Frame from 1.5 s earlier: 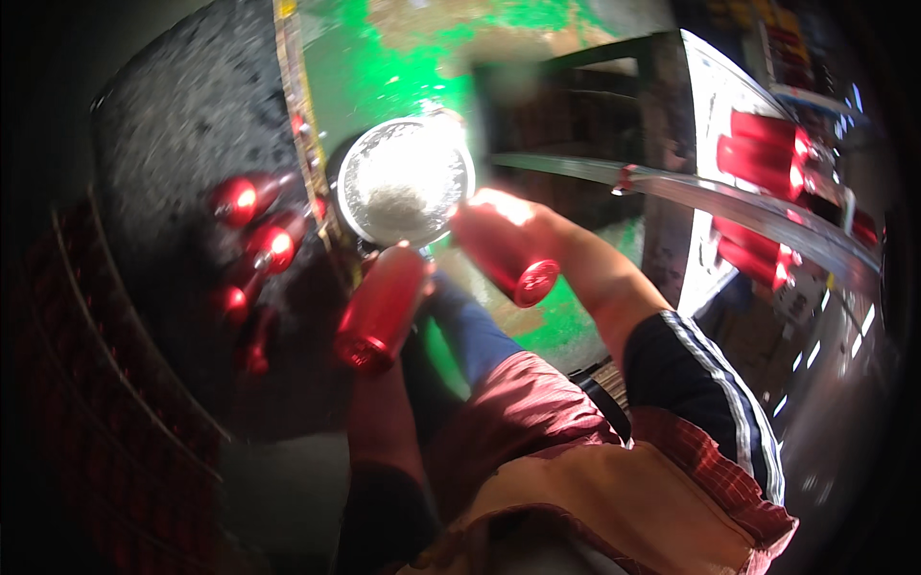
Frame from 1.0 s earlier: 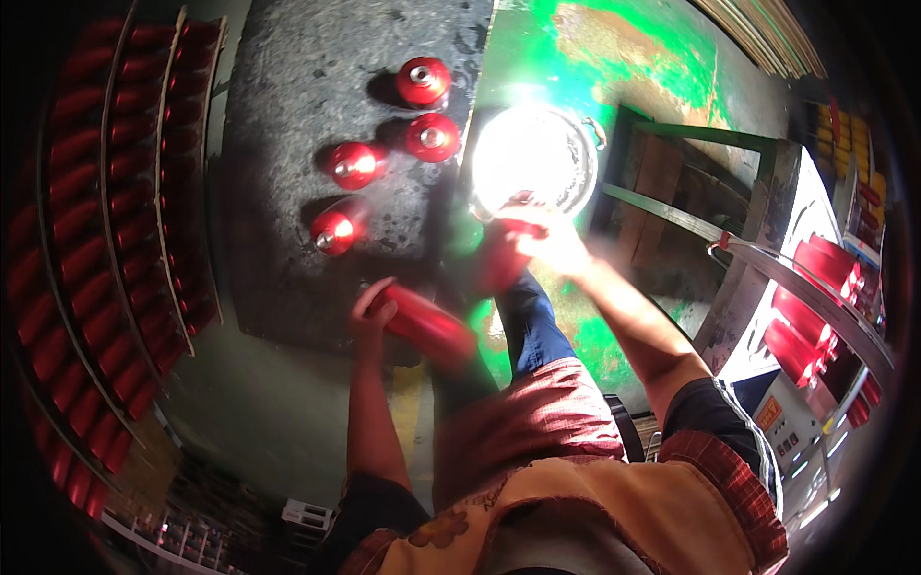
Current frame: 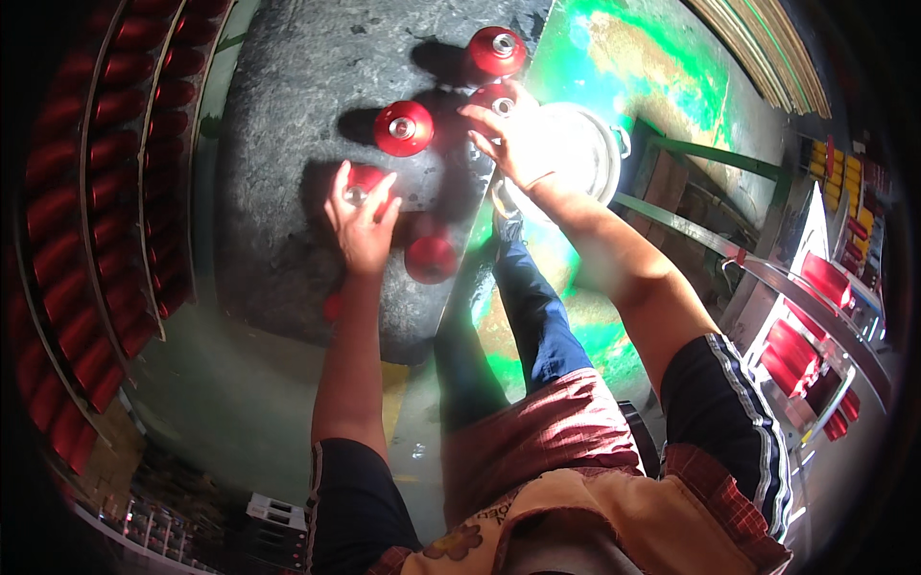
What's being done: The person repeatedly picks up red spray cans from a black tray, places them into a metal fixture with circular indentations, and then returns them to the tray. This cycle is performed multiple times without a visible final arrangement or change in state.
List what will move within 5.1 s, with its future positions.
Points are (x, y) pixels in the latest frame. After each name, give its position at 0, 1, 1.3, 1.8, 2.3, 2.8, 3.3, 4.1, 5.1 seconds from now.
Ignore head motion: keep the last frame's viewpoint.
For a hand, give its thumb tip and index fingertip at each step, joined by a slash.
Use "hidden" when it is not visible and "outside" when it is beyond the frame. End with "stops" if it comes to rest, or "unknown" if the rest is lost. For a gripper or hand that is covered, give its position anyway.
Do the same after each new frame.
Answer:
red aluminum can: (361, 191) (549, 229) (557, 219) (565, 382) (724, 412) (801, 364) (792, 396) hidden hidden
red aluminum can: (495, 106) (641, 245) (664, 249) (778, 414) (773, 417) (791, 359) hidden hidden hidden
red aluminum can: (403, 128) (403, 128) (403, 128) (403, 128) (403, 128) (403, 128) (403, 128) (388, 113) (557, 216)
red aluminum can: (495, 53) (495, 53) (495, 53) (495, 53) (495, 53) (495, 53) (495, 53) (472, 37) (639, 240)
left hand: (394, 203)/(389, 176) (590, 218)/(580, 204) (569, 189)/(590, 191) (568, 361)/(620, 325) (746, 402)/(746, 375) (788, 367)/(798, 361) (691, 400)/(706, 393) (421, 127)/(407, 101) (579, 191)/(587, 196)
right hand: (477, 136)/(466, 107) (618, 227)/(616, 223) (631, 226)/(635, 222) (766, 437)/(773, 414) (795, 406)/(796, 390) (783, 364)/(794, 359) (792, 399)/(803, 398) (464, 71)/(450, 45) (626, 193)/(599, 202)

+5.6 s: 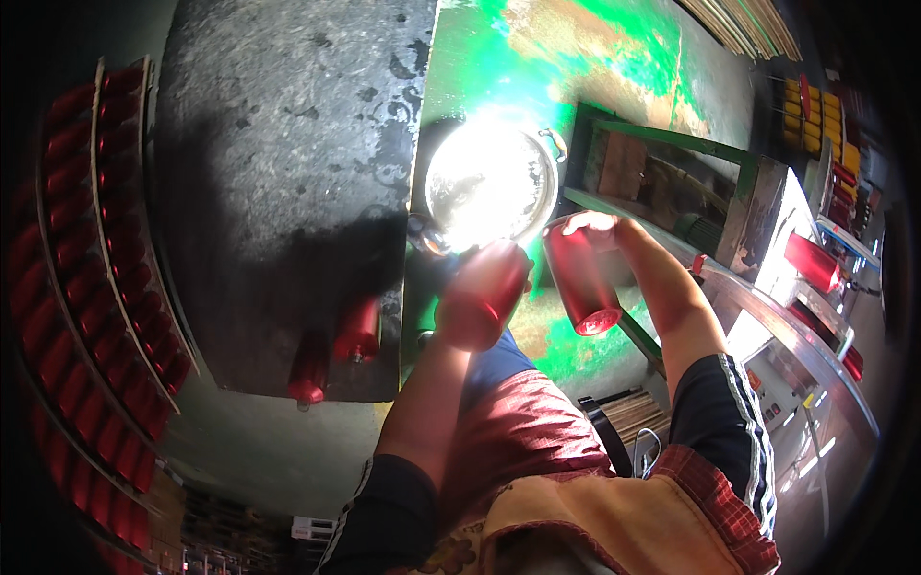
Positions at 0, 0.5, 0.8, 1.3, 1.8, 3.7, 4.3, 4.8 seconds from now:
red aluminum can: (308, 367) (308, 367) (308, 367) (308, 367) (311, 367) (751, 351) (783, 344) (802, 339)
red aluminum can: (357, 328) (357, 328) (357, 328) (357, 328) (359, 323) (791, 341) (791, 341) hidden
red aluminum can: (482, 295) (406, 438) (338, 419) (334, 417) (338, 405) (750, 400) (791, 390) (826, 322)
red aluminum can: (581, 276) (448, 386) (377, 365) (350, 383) (414, 340) (785, 343) stops
left hand: (521, 274)/(519, 270) (377, 424)/(365, 409) (350, 405)/(335, 407) (333, 401)/(322, 398) (319, 377)/(309, 374) (763, 378)/(768, 369) (799, 372)/(802, 362) (813, 366)/(813, 360)
right hand: (564, 231)/(545, 237) (454, 395)/(437, 387) (383, 391)/(364, 396) (363, 399)/(351, 411) (365, 348)/(354, 334) (813, 328)/(816, 321) (785, 375)/(802, 361) (821, 323)/(833, 310)

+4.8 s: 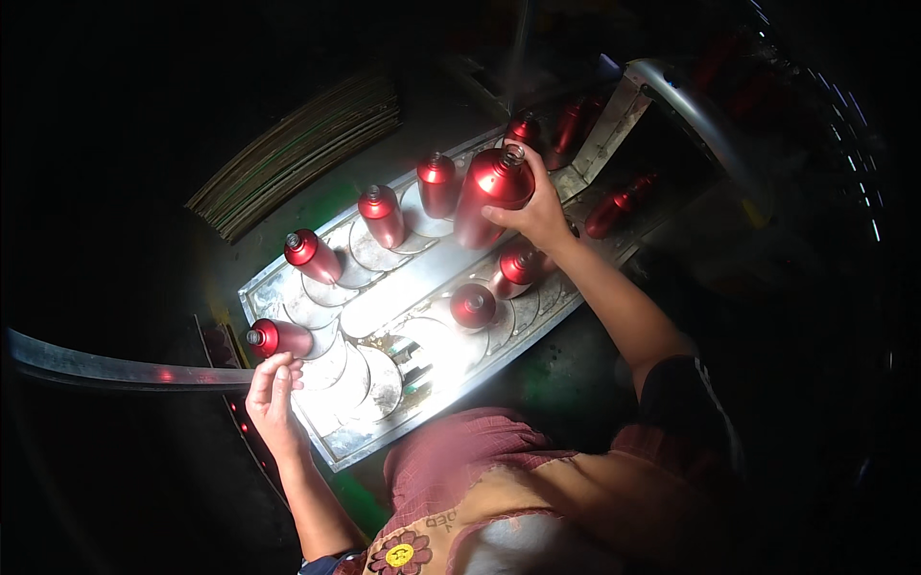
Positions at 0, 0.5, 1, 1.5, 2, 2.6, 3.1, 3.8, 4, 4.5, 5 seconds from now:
black divider board: (241, 452) (241, 452) (241, 452) (241, 452) (241, 452) (388, 504) (398, 490) (423, 503) (431, 520) (482, 507) (525, 471)
red aluminum can: (492, 196) (467, 175) hidden hidden hidden hidden hidden hidden hidden hidden hidden
left hand: (286, 369)/(290, 357) (345, 552)/(341, 545) outside outside outside outside outside/(540, 563) (609, 482)/(623, 451) (602, 468)/(607, 439) (687, 421)/(697, 412) (522, 341)/(524, 328)
right hand: (483, 216)/(504, 149) (455, 176)/(478, 148) (438, 235)/(436, 213) (360, 416)/(350, 413) (457, 400)/(455, 380) (442, 285)/(448, 293) (442, 279)/(446, 289) (312, 332)/(331, 338) (304, 383)/(318, 389) (422, 391)/(430, 377) (375, 446)/(369, 445)

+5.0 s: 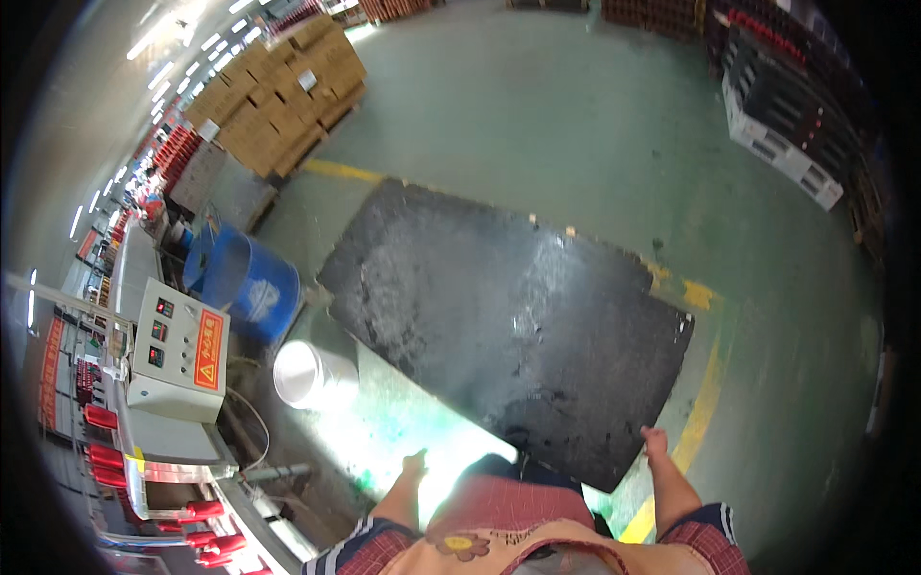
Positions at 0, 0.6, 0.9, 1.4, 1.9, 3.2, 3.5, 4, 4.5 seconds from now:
black divider board: (504, 331) (500, 313) (496, 290) (511, 290) (519, 286) (539, 346) (539, 346) hidden hidden
left hand: (429, 444)/(422, 449) (454, 409)/(466, 415) (423, 381)/(435, 385) (439, 393)/(458, 392) (444, 392)/(460, 388) (519, 401)/(512, 408) (584, 501)/(576, 498) outside outside
right hand: (639, 430)/(645, 432) (654, 433)/(641, 439) (621, 411)/(615, 421) (618, 404)/(607, 413) (622, 392)/(608, 403) outside outside outside outside

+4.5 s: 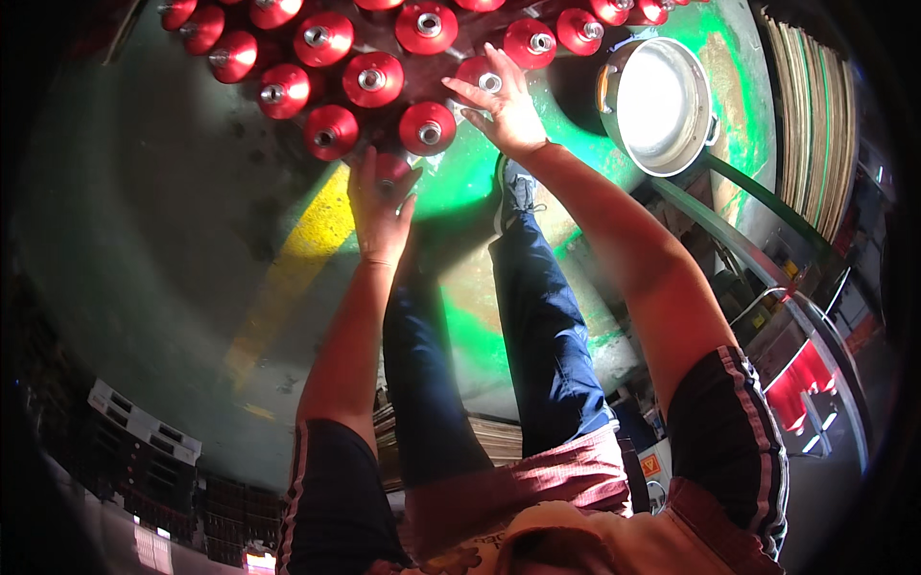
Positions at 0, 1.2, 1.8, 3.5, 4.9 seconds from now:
red aluminum can: (389, 172) (730, 119) (803, 325) (774, 418) (744, 432)
red aluminum can: (482, 82) (827, 255) (724, 487) (723, 496) (735, 434)
left hand: (413, 196)/(418, 171) (745, 127)/(742, 122) (819, 288)/(801, 282) (767, 421)/(759, 409) (736, 433)/(742, 433)
right hand: (469, 111)/(447, 81) (805, 208)/(812, 183) (720, 453)/(733, 443) (708, 496)/(715, 489) (735, 420)/(738, 419)

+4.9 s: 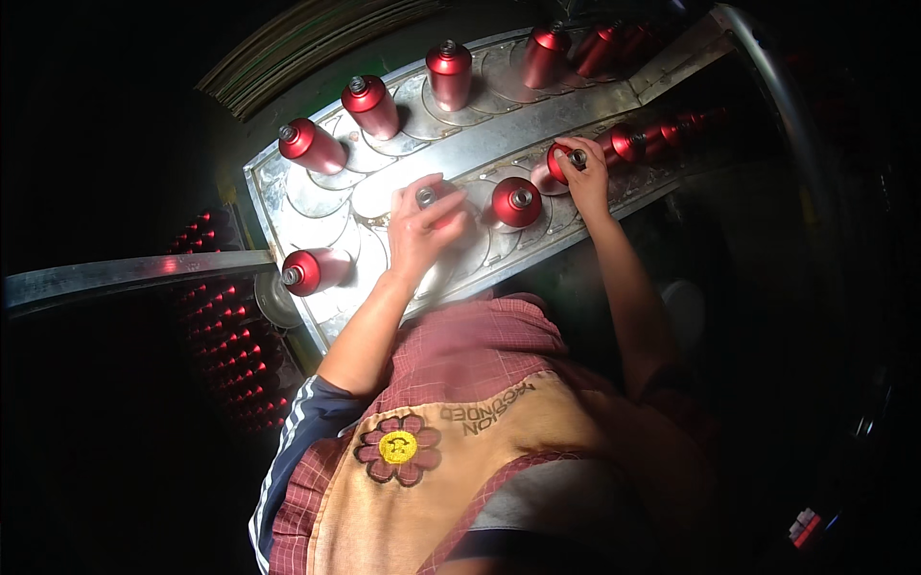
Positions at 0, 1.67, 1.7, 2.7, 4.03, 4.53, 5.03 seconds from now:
red aluminum can: hidden (269, 426) (269, 426) (278, 419) (224, 382) (232, 467) (256, 416)
red aluminum can: hidden (262, 406) (262, 406) (273, 391) (235, 326) (271, 381) (411, 317)
left hand: (458, 221)/(462, 197) (286, 437)/(272, 431) (286, 433)/(270, 428) (282, 425)/(275, 420) (213, 367)/(220, 352) (209, 437)/(220, 420) (218, 389)/(236, 372)
right hand: (557, 156)/(562, 142) (281, 418)/(268, 416) (282, 418)/(269, 417) (285, 396)/(279, 390) (224, 308)/(225, 310) (279, 360)/(270, 354) (435, 311)/(449, 283)

